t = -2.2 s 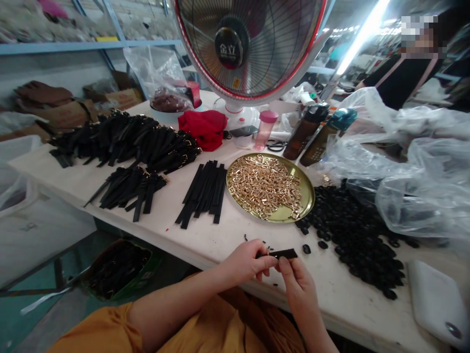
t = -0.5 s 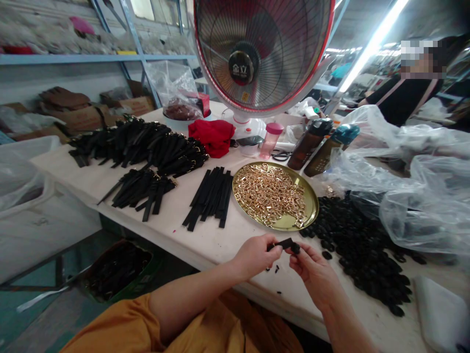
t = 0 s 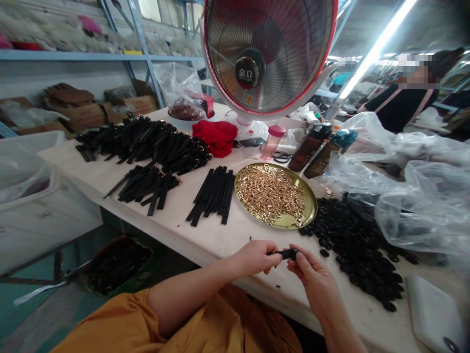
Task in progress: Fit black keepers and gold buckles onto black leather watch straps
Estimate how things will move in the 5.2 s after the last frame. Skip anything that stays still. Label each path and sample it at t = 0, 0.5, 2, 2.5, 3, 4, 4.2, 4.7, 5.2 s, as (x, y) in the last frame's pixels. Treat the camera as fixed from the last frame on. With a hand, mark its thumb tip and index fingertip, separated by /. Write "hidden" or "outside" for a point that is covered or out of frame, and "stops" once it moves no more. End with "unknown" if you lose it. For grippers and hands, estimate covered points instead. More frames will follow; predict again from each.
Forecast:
black leather strap with gold buckle: (276, 253) (279, 251) (273, 266) (276, 268) (275, 277) (261, 240) stops
black leather strap: hidden hidden hidden hidden hidden (213, 193) (212, 192) (236, 211) (267, 276)
black keeper loop: (292, 254) (290, 253) (281, 270) (279, 272) (280, 278) (278, 247) stops
black keeper loop: hidden hidden hidden hidden hidden hidden hidden (324, 253) (312, 255)
left hand: (279, 259)/(277, 264) (280, 260)/(285, 255) (274, 279)/(279, 275) (272, 277)/(281, 273) (274, 283)/(272, 295) (228, 200)/(224, 196) (220, 196)/(222, 196) (245, 214)/(242, 212) (283, 271)/(297, 276)
right hand: (297, 254)/(292, 246) (295, 254)/(291, 253) (286, 267)/(285, 263) (282, 272)/(279, 270) (286, 276)/(282, 270) (284, 254)/(286, 248) (284, 254)/(286, 247) (328, 258)/(329, 254) (311, 254)/(308, 246)

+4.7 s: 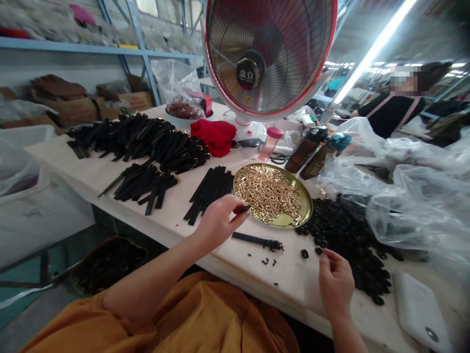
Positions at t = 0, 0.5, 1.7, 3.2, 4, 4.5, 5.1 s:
black leather strap: (236, 211) (266, 274) (273, 266) (253, 239) (252, 229) (261, 239) (258, 246)
black keeper loop: (319, 251) (308, 254) (291, 265) hidden hidden hidden hidden
gold buckle: hidden hidden hidden (282, 220) (275, 226) (275, 243) (279, 248)
left hand: (245, 213)/(242, 211) (281, 269)/(295, 273) (280, 266)/(276, 277) (261, 235)/(260, 243) (266, 228)/(264, 228) (269, 243)/(267, 241) (266, 245)/(264, 255)
right hand: (323, 256)/(323, 252) (307, 252)/(303, 245) (293, 266)/(288, 260) (286, 221)/(284, 220) (275, 229)/(275, 229) (270, 249)/(267, 238) (284, 252)/(283, 244)

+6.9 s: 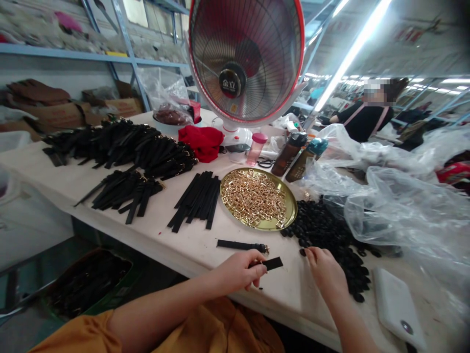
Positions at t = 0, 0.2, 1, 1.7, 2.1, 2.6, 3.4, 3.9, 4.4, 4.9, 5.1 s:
black leather strap: (258, 267) (258, 265) (258, 260) (260, 270) (254, 271) (253, 269) (255, 282) (254, 273) (253, 265) (253, 261) (253, 253)
gold buckle: (260, 263) (259, 262) (261, 265) (263, 269) (269, 273) (274, 270) (280, 280) (281, 273) (279, 267) hidden hidden
black keeper loop: (303, 252) (301, 256) (272, 259) (269, 271) (270, 279) (261, 269) (263, 282) (263, 273) (261, 265) (259, 263) (260, 253)
left hand: (266, 270)/(266, 271) (265, 268)/(263, 271) (262, 263)/(259, 270) (261, 271)/(261, 261) (266, 277)/(257, 273) (266, 284)/(265, 268) (256, 290)/(264, 287) (254, 279)/(254, 284) (256, 273)/(257, 271) (256, 271)/(255, 273) (258, 262)/(258, 263)
right hand: (306, 251)/(305, 254) (299, 255)/(302, 258) (276, 260)/(275, 259) (279, 264)/(268, 267) (270, 275)/(263, 277) (266, 267)/(271, 263) (269, 276)/(270, 276) (269, 269)/(270, 268) (267, 263)/(268, 262) (264, 262)/(262, 261) (265, 254)/(263, 252)

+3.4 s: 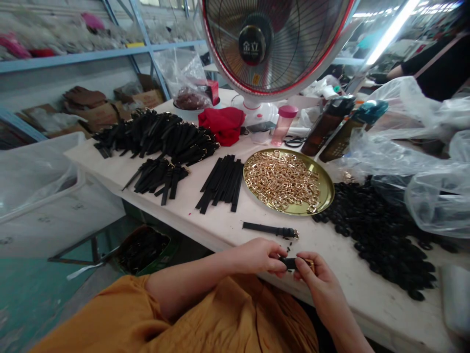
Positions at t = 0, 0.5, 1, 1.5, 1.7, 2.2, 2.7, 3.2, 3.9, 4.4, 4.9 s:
black leather strap: (283, 263) (281, 253) (278, 240) (277, 236) (275, 228) (267, 224) (272, 225) stops
black leather strap: hidden hidden hidden hidden hidden (225, 183) (247, 194) (281, 253) (269, 263) (266, 266) (264, 270)
gold buckle: (311, 264) (312, 256) (309, 250) hidden hidden hidden (295, 232) stops
black keeper loop: (292, 264) (292, 255) (290, 247) (287, 244) (288, 235) (286, 230) stops
black keeper loop: hidden hidden hidden hidden hidden hidden (333, 225) (337, 232) (307, 242) (304, 243) (302, 246)
left hand: (284, 270)/(292, 268) (281, 260)/(281, 265) (284, 254)/(284, 253) (283, 253)/(283, 254) (286, 245)/(285, 245) (235, 194)/(234, 191) (237, 207)/(245, 198) (283, 255)/(293, 256) (289, 256)/(297, 256) (284, 258)/(296, 257) (284, 256)/(297, 258)
right hand: (298, 259)/(299, 259) (298, 252)/(298, 251) (295, 246)/(297, 245) (292, 245)/(290, 244) (294, 237)/(291, 234) (293, 226)/(292, 222) (335, 230)/(334, 224) (336, 232)/(337, 236) (311, 239)/(307, 237) (308, 241)/(304, 238) (306, 243)/(302, 241)

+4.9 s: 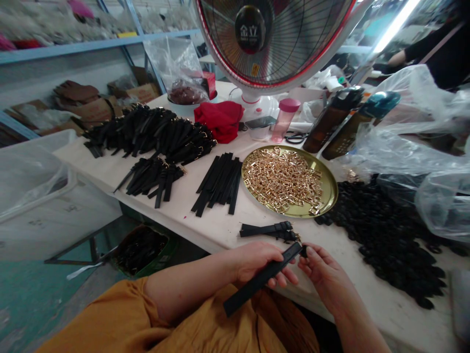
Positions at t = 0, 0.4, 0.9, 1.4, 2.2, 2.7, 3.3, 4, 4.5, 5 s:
black leather strap: (264, 277) (264, 279) (276, 257) (278, 263) (267, 226) (265, 234) (263, 227) (244, 214) (243, 224) (245, 230)
black keeper loop: (304, 251) (303, 253) (304, 253) (289, 262) hidden hidden hidden hidden hidden hidden
gold buckle: hidden hidden hidden hidden (312, 210) (305, 211) (281, 229) (260, 209) (260, 219) (263, 229)
left hand: (284, 264)/(298, 266) (286, 264)/(297, 270) (284, 253)/(285, 265) (283, 266)/(278, 275) (273, 227)/(271, 232) (274, 237)/(273, 241) (277, 227)/(276, 227) (260, 210)/(255, 214) (259, 220)/(255, 223) (261, 230)/(255, 232)
right hand: (308, 248)/(303, 246) (306, 251)/(301, 247) (308, 252)/(304, 246) (292, 262)/(291, 257) (314, 208)/(318, 214) (306, 211)/(310, 216) (284, 222)/(284, 230) (271, 192)/(268, 183) (289, 201)/(289, 191) (294, 216)/(298, 219)

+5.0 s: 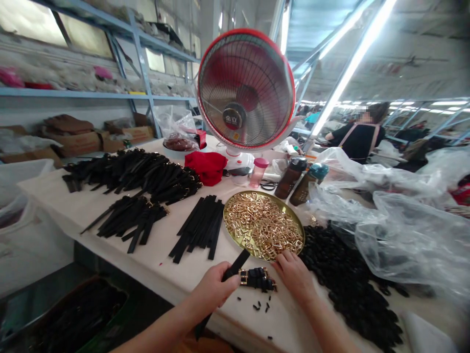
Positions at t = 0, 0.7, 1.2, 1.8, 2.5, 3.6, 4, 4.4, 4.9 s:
black leather strap: (225, 278) (227, 286) (233, 284) (249, 292) (256, 301) (256, 308) (261, 311) stops
gold buckle: (243, 277) (245, 285) (251, 286) (268, 293) (277, 305) (285, 302) (269, 311) (272, 312) (268, 306)
round gold tray of buckles: (264, 226) (271, 235) (273, 239) stops
left hand: (241, 278)/(235, 281) (243, 286)/(239, 289) (247, 288)/(244, 289) (261, 295)/(260, 295) (272, 312)/(268, 314) (263, 313)/(266, 321) (265, 318)/(269, 322) (270, 319)/(266, 321) (270, 315)/(267, 323)
right hand: (273, 261)/(277, 265) (282, 277)/(286, 279) (283, 286)/(289, 289) (286, 301)/(285, 294) (276, 304)/(275, 306) (285, 304)/(286, 300) (275, 311)/(272, 308) (277, 309)/(277, 320) (275, 310)/(276, 317)

